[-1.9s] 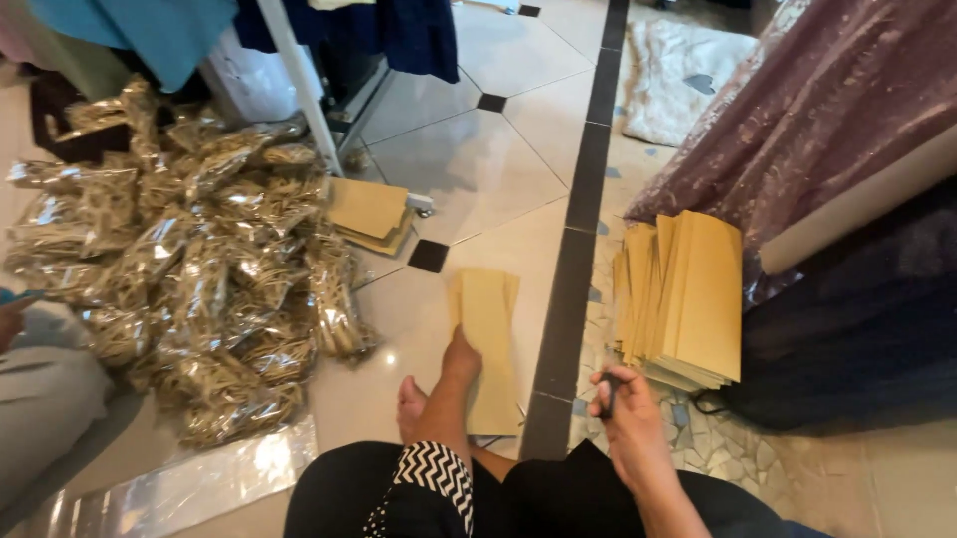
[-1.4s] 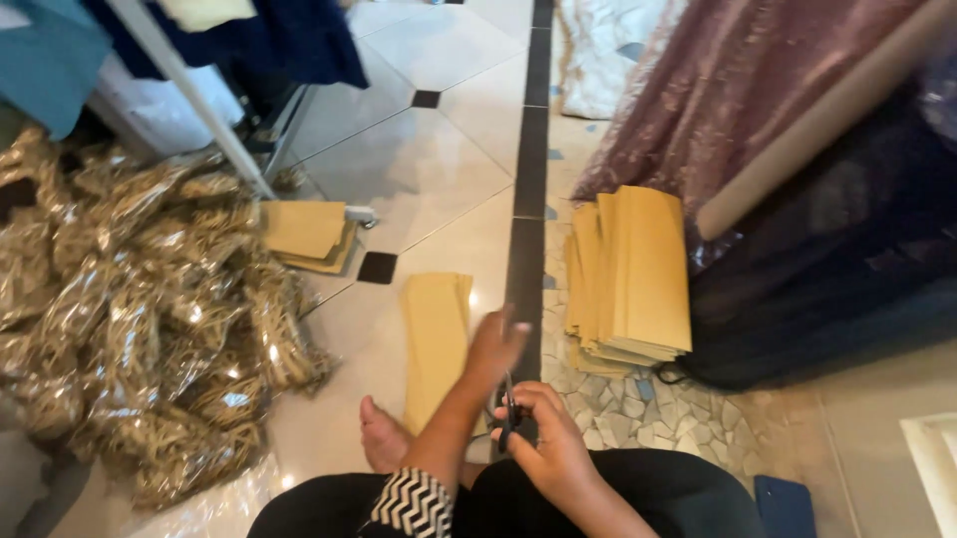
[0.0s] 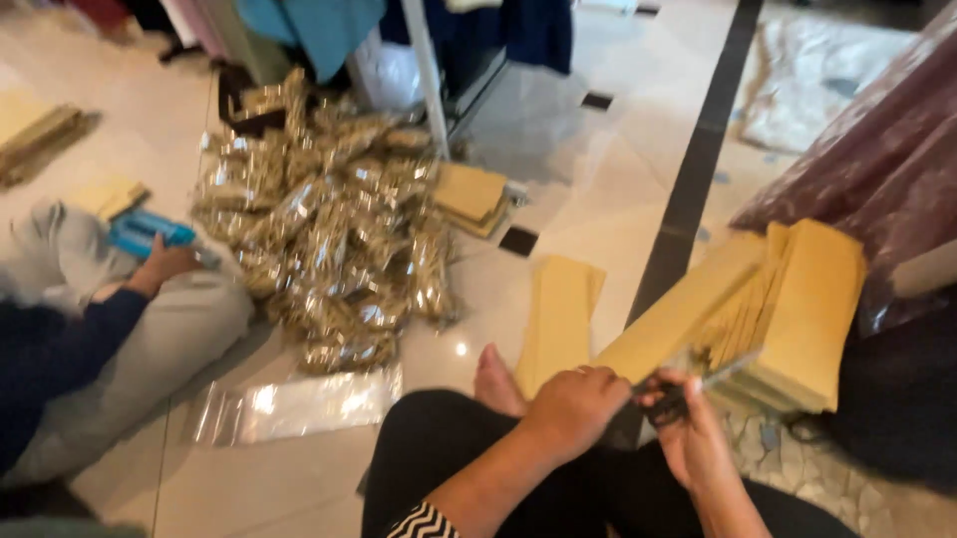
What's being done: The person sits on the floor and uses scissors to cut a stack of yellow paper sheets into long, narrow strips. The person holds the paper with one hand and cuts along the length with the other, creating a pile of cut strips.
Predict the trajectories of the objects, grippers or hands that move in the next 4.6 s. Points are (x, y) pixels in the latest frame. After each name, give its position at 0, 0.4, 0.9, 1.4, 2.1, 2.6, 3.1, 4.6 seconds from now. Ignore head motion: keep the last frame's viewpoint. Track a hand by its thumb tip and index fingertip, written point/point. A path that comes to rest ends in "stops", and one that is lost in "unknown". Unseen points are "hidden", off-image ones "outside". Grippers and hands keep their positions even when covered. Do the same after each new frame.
black-handled scissors: (688, 392) (686, 387) (639, 408) (640, 405) (646, 401) (657, 399) (628, 392) (580, 434)
folded yellow paper sheet: (680, 314) (628, 366) (595, 373) (592, 360) (594, 354) (607, 356) (587, 342) (502, 295)
left hand: (617, 400)/(612, 396) (616, 387)/(599, 342) (612, 371)/(582, 332) (608, 364)/(575, 324) (612, 361)/(568, 317) (605, 348)/(573, 314) (589, 327)/(575, 306) (493, 277)/(504, 278)
right hand: (697, 382)/(661, 375) (645, 393)/(654, 388) (600, 421)/(603, 405) (595, 425)/(607, 408) (602, 421)/(614, 401) (618, 412)/(627, 392) (629, 402)/(619, 374) (589, 464)/(578, 424)

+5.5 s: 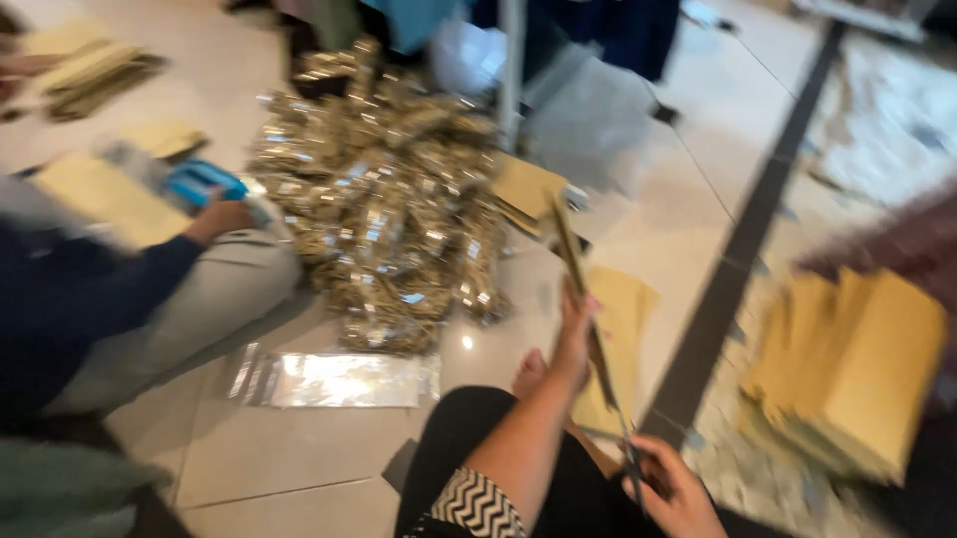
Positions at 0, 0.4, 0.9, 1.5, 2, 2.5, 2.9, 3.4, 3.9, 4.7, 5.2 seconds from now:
black-handled scissors: (631, 456) (627, 437) (617, 453) (624, 480) (633, 472) (628, 468) (629, 474) (626, 480) (623, 485) (636, 482) (641, 479)
folded yellow paper sheet: (586, 311) (583, 282) (564, 279) (576, 301) (593, 298) (589, 298) (586, 295) (581, 299) (586, 303) (618, 315) (630, 326)
left hand: (590, 300)/(567, 276) (556, 293)/(580, 275) (540, 324)/(603, 311) (549, 324)/(592, 307) (578, 313)/(612, 336) (573, 315)/(611, 338) (569, 312)/(610, 337) (575, 314)/(597, 307) (581, 321)/(603, 312) (608, 335)/(630, 318) (623, 338)/(645, 331)
right hand: (627, 483)/(630, 441) (625, 462)/(626, 420) (616, 472)/(617, 435) (620, 501)/(620, 458) (636, 502)/(625, 468) (638, 502)/(617, 463) (639, 515)/(618, 472) (632, 523)/(617, 480) (626, 522)/(619, 483) (642, 510)/(630, 474) (640, 509)/(640, 457)

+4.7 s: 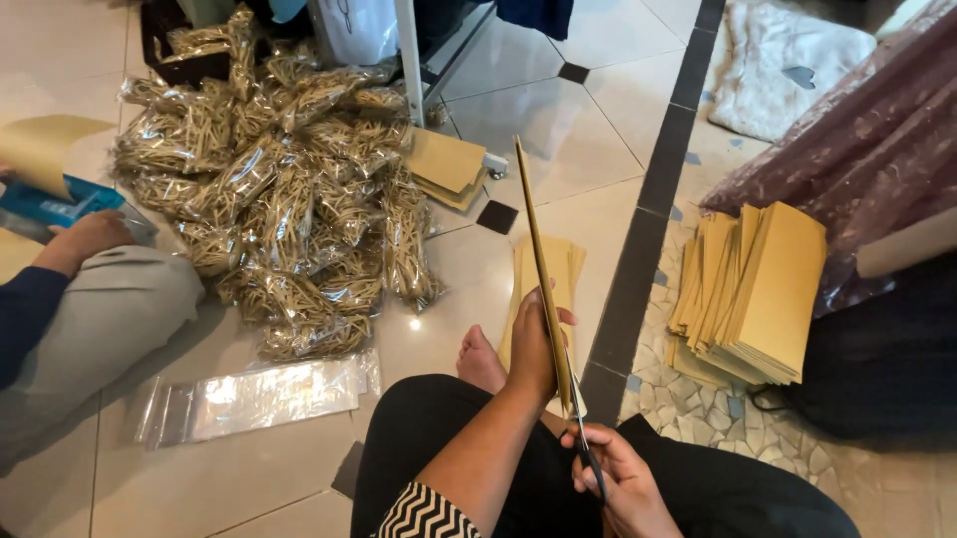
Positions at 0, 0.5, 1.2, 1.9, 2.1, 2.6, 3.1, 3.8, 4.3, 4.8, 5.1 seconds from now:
black-handled scissors: (583, 436) (587, 432) (590, 421) (634, 367) (634, 373) (629, 375) (628, 373) (621, 383) (620, 378) (626, 371) (633, 371)
folded yellow paper sheet: (544, 276) (558, 285) (549, 275) (546, 235) (547, 237) (552, 238) (552, 239) (552, 242) (558, 246) (570, 251) (578, 259)
left hand: (537, 298)/(557, 278) (553, 299)/(574, 288) (534, 288)/(543, 278) (559, 303)/(553, 266) (560, 305)/(553, 265) (556, 306)/(550, 267) (562, 309)/(556, 268) (565, 309)/(563, 268) (565, 312)/(564, 273) (579, 323)/(580, 285) (589, 334)/(590, 296)
right hand: (591, 462)/(577, 429) (589, 462)/(584, 411) (593, 449)/(588, 389) (662, 404)/(627, 351) (658, 411)/(623, 362) (648, 410)/(607, 365) (651, 406)/(603, 367) (641, 421)/(603, 382) (632, 416)/(599, 375) (636, 410)/(607, 370) (647, 407)/(615, 365)

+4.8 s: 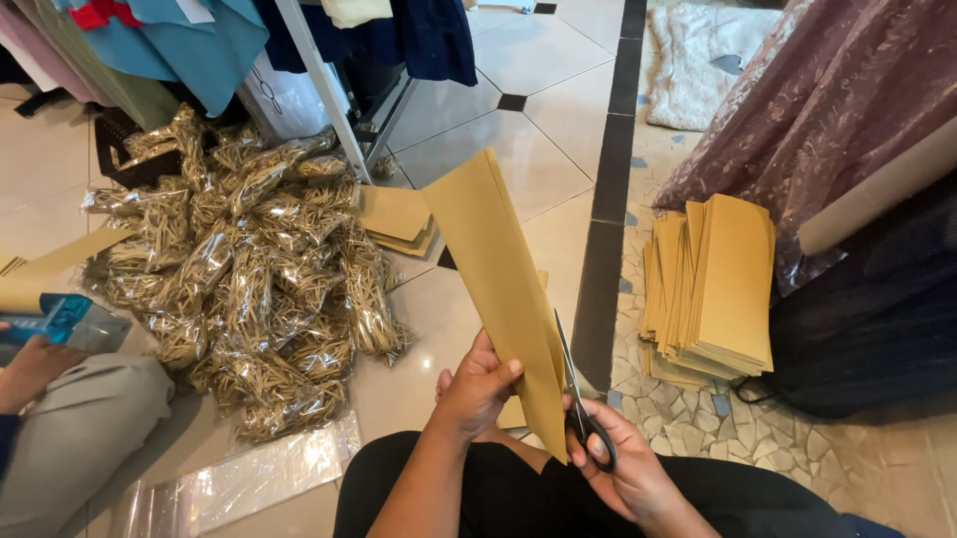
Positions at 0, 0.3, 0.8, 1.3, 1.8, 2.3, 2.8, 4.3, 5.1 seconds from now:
black-handled scissors: (577, 400) (582, 399) (586, 396) (581, 403) (582, 407) (588, 404) (600, 395) (629, 377) (617, 366)
folded yellow paper sheet: (501, 291) (511, 298) (519, 297) (515, 318) (517, 327) (526, 332) (546, 341) (578, 370) (572, 378)
left hand: (520, 362)/(520, 321) (531, 371)/(532, 330) (537, 375)/(538, 329) (510, 359)/(511, 325) (524, 364)/(525, 334) (532, 371)/(535, 340) (544, 380)/(550, 351) (568, 410)/(575, 383) (567, 419)/(571, 384)
right hand: (589, 440)/(562, 401) (598, 436)/(567, 395) (599, 434)/(569, 393) (598, 449)/(575, 405) (596, 450)/(569, 404) (598, 446)/(572, 402) (608, 437)/(589, 390) (635, 412)/(620, 374) (623, 399)/(614, 363)

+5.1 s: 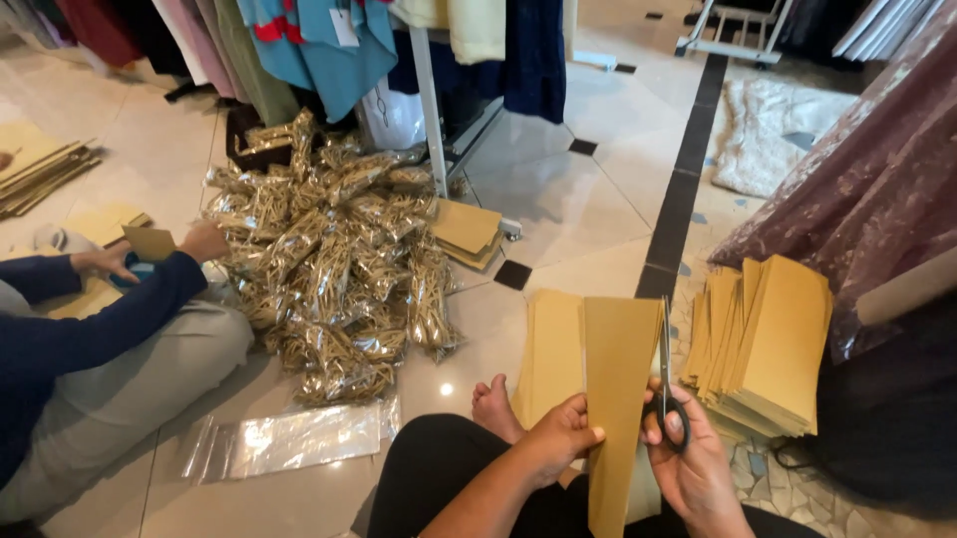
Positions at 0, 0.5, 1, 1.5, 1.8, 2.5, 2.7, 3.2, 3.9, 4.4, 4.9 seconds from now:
black-handled scissors: (665, 389) (598, 418) (644, 397) (688, 358) (684, 387) (649, 393) (655, 400) (708, 400) (787, 332) (692, 358) (654, 362)
folded yellow paper sheet: (618, 396) (607, 371) (562, 332) (658, 311) (662, 337) (559, 395) (594, 420) (620, 429) (670, 353) (586, 283) (503, 265)
yellow paper piece: hidden hidden hidden hidden hidden (483, 384) (523, 426) (571, 363) stops
left hand: (608, 432)/(616, 403) (561, 377)/(582, 368) (535, 364)/(521, 367) (639, 323)/(650, 303) (630, 320)/(635, 315) (628, 503)/(645, 501) outside (706, 523)/(729, 534) (634, 384)/(641, 362) (561, 331)/(546, 296) (507, 294)/(492, 271)
right hand: (668, 418)/(663, 387) (597, 422)/(594, 392) (641, 429)/(651, 386) (669, 377)/(688, 351) (669, 387)/(688, 357) (646, 403)/(617, 404) (640, 421)/(600, 421) (652, 417)/(655, 421) (729, 314)/(735, 317) (670, 357)/(675, 343) (661, 361)/(637, 353)

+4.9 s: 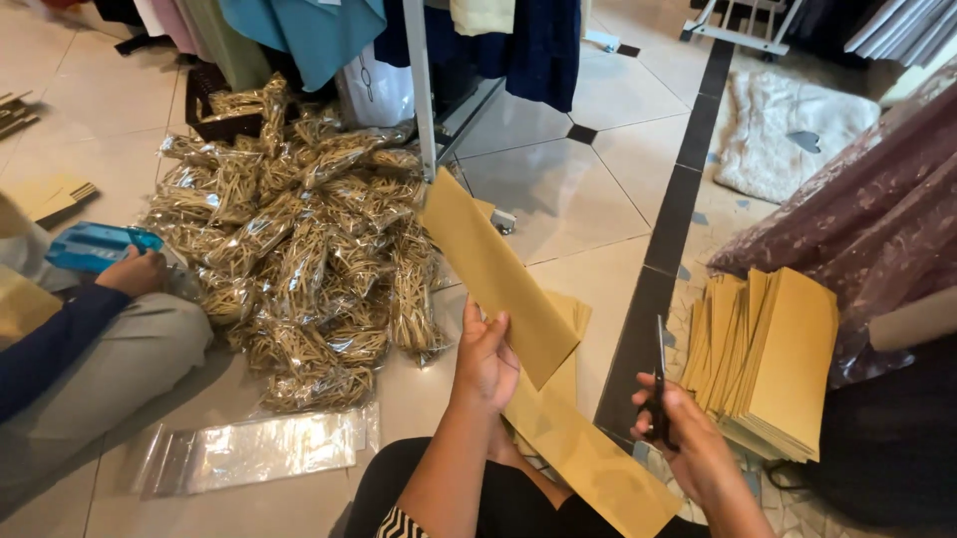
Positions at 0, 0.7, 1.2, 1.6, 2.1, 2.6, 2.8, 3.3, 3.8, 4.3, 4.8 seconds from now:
black-handled scissors: (659, 392) (607, 449) (620, 437) (610, 447) (610, 444) (617, 437) (615, 433) (609, 441) (610, 428) (619, 429) (600, 438)
folded yellow paper sheet: (499, 278) (502, 288) (514, 270) (503, 263) (515, 271) (545, 287) (545, 283) (549, 275) (549, 271) (544, 271) (527, 277)
left hand: (504, 314)/(486, 283) (512, 322)/(498, 295) (523, 317)/(494, 279) (517, 314)/(490, 277) (530, 322)/(506, 280) (546, 337)/(527, 296) (544, 336)/(527, 294) (542, 330)/(527, 285) (542, 320)/(527, 278) (539, 319)/(522, 281) (533, 321)/(517, 288)
right hand: (668, 393)/(641, 380) (636, 491)/(589, 455) (648, 482)/(601, 441) (631, 490)/(597, 452) (629, 488)/(596, 450) (632, 483)/(614, 440) (630, 478)/(607, 432) (620, 477)/(598, 427) (627, 462)/(595, 418) (638, 458)/(597, 420) (615, 471)/(588, 434)

